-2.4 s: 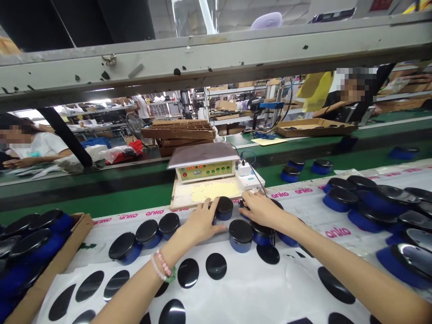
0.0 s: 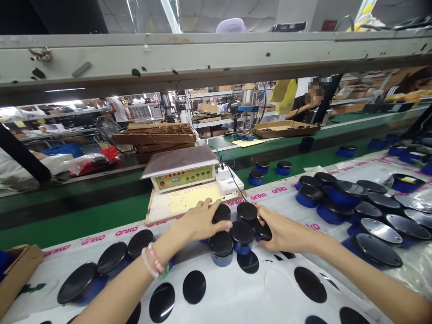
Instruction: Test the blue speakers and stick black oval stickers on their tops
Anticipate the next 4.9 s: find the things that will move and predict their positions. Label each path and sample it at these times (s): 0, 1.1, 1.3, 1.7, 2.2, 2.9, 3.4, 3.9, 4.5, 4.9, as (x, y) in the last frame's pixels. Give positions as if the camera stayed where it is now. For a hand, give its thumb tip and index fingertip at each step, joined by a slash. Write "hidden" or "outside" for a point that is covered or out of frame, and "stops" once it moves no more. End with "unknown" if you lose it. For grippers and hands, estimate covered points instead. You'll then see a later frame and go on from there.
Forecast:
blue speaker with black top: (242, 237) (242, 237) (242, 237) (242, 237) (242, 237) (242, 237) (242, 237) (235, 230) (206, 202) (205, 214)
blue speaker with black top: (221, 215) (221, 211) (221, 211) (221, 211) (221, 211) (221, 211) (221, 211) (201, 223) (195, 226) (195, 226)
blue speaker with black top: hidden (264, 185) (302, 200) hidden hidden hidden hidden hidden hidden hidden
blue speaker with black top: (256, 177) (256, 177) (256, 177) (260, 165) (266, 170) (312, 185) (249, 224) (251, 223) stops
left hand: (235, 228)/(225, 203) (233, 243)/(240, 223) (229, 242)/(240, 223) (228, 240)/(241, 223) (229, 239)/(241, 222) (229, 242)/(240, 224) (202, 229)/(205, 212) (199, 235)/(206, 208) (206, 225)/(193, 191) (210, 230)/(201, 195)

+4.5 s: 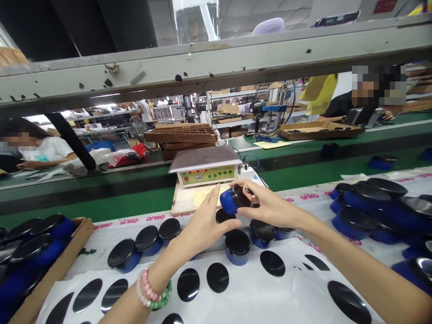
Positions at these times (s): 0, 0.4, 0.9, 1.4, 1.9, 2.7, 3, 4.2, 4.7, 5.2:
blue speaker with black top: (238, 246) (238, 246) (236, 247) (238, 227) (241, 232) stops
blue speaker with black top: (233, 200) (233, 210) (196, 215) (193, 221) stops
blue speaker with black top: (225, 217) (225, 217) (225, 217) (236, 210) (243, 208) (243, 208) (243, 208) (243, 208) (244, 210) (242, 203)
black oval sticker: (273, 263) (273, 263) (273, 263) (273, 263) (273, 263) (273, 263) (267, 276) hidden hidden (263, 316)
left hand: (234, 221)/(221, 187) (238, 225)/(232, 191) (199, 221)/(196, 203) (228, 218)/(246, 204) (216, 235)/(234, 216) outside/(171, 284) outside/(238, 270) (249, 242)/(242, 215) (238, 214)/(247, 202) (251, 210)/(248, 193)
right hand: (241, 208)/(233, 191) (234, 198)/(245, 200) (231, 249)/(240, 236) (236, 233)/(241, 228) (309, 207)/(313, 214) (252, 276)/(241, 272) (265, 289)/(248, 277) unknown

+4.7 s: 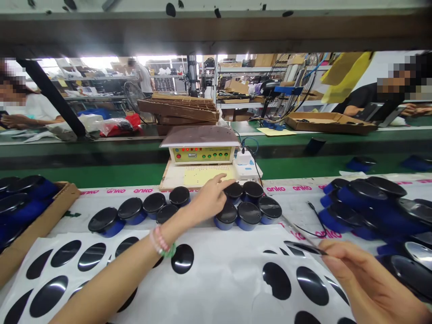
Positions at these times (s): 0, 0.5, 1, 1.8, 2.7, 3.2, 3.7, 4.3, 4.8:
blue speaker with black top: (269, 211) (269, 211) (269, 211) (269, 211) (269, 211) (269, 210) (299, 236) (235, 265) (222, 262)
blue speaker with black top: (248, 215) (248, 215) (248, 215) (248, 215) (229, 252) (240, 232) (249, 215) stops
black oval sticker: hidden (236, 284) (240, 288) (243, 287) (294, 293) (305, 201) (386, 254) (255, 252) (238, 248)
left hand: (226, 195)/(238, 184) (240, 193)/(240, 175) (234, 201)/(236, 186) (255, 200)/(258, 183) (237, 281)/(240, 245) (261, 236)/(261, 211) (302, 258)/(304, 221) (227, 293)/(236, 253) (201, 274)/(223, 250)

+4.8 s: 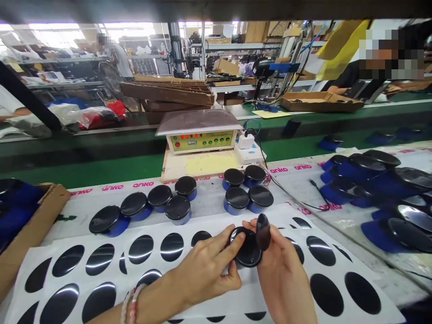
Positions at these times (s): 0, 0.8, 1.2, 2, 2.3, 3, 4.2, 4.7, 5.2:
blue speaker with black top: (236, 201) (236, 201) (236, 201) (236, 201) (236, 201) (236, 201) (236, 185) stops
blue speaker with black top: (245, 247) (238, 253) (238, 252) (239, 251) (239, 253) hidden (121, 162) stops
blue speaker with black top: (254, 176) (254, 176) (254, 176) (254, 176) (254, 176) (254, 176) (256, 174) (260, 172) (205, 257)
black oval sticker: (263, 232) (241, 251) (240, 251) (241, 251) (241, 251) hidden (119, 158) stops
left hand: (224, 261)/(245, 235) (245, 286)/(238, 218) (246, 285)/(238, 220) (245, 280)/(238, 217) (244, 276)/(235, 216) (164, 148)/(160, 140) (239, 197)/(245, 170) (254, 198)/(252, 151) (216, 276)/(191, 218)
right hand: (272, 227)/(259, 223) (253, 236)/(257, 250) (250, 236)/(257, 253) (251, 239)/(258, 241) (234, 242)/(236, 234) (228, 207)/(227, 188) (254, 175)/(245, 167) (268, 178)/(254, 168) (214, 272)/(189, 232)

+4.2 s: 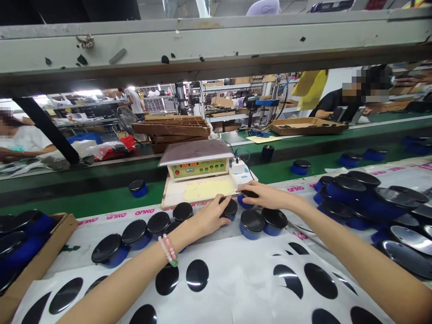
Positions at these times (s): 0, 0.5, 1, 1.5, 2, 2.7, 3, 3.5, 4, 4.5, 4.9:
blue speaker with black top: (248, 198) (246, 197) (190, 284) (187, 290) (168, 288) (152, 280) (153, 282) (201, 291) (202, 290) (196, 288) (196, 288)
black oval sticker: (197, 275) (197, 275) (197, 275) (197, 275) (197, 275) (196, 284) (198, 285) (220, 286) (205, 287) stops
left hand: (231, 221)/(235, 195) (240, 222)/(233, 180) (203, 301)/(180, 241) (194, 295)/(182, 248) (180, 293)/(162, 255) (156, 275)/(145, 262) (160, 279)/(146, 263) (215, 318)/(196, 262) (213, 313)/(192, 259) (213, 311)/(193, 260) (212, 304)/(194, 260)
right hand: (243, 200)/(236, 192) (247, 203)/(237, 194) (195, 290)/(177, 254) (184, 284)/(171, 262) (208, 259)/(190, 257) (196, 272)/(183, 286) (195, 271)/(188, 282) (226, 263)/(235, 281) (214, 271)/(220, 287) stops

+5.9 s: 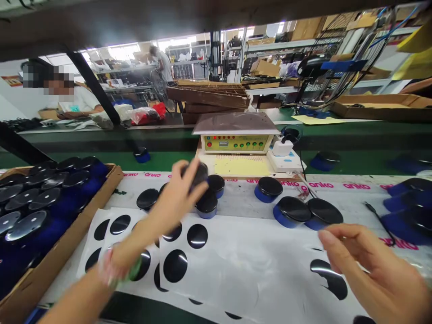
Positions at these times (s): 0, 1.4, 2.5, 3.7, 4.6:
blue speaker with black top: (207, 205) (163, 231) (170, 234) (231, 267) (228, 265)
blue speaker with black top: (195, 176) (152, 161) stops
black oval sticker: (195, 172) (152, 157) stops
black oval sticker: (197, 236) (193, 239) (239, 231) (230, 265) (230, 263)
left hand: (204, 186)/(199, 160) (140, 227)/(156, 217) (160, 230)/(156, 218) (238, 291)/(217, 232) (238, 286)/(216, 232)
right hand: (318, 234)/(321, 239) (202, 237)/(185, 237) (250, 231)/(251, 233) (239, 248)/(246, 266) (238, 249)/(244, 265)

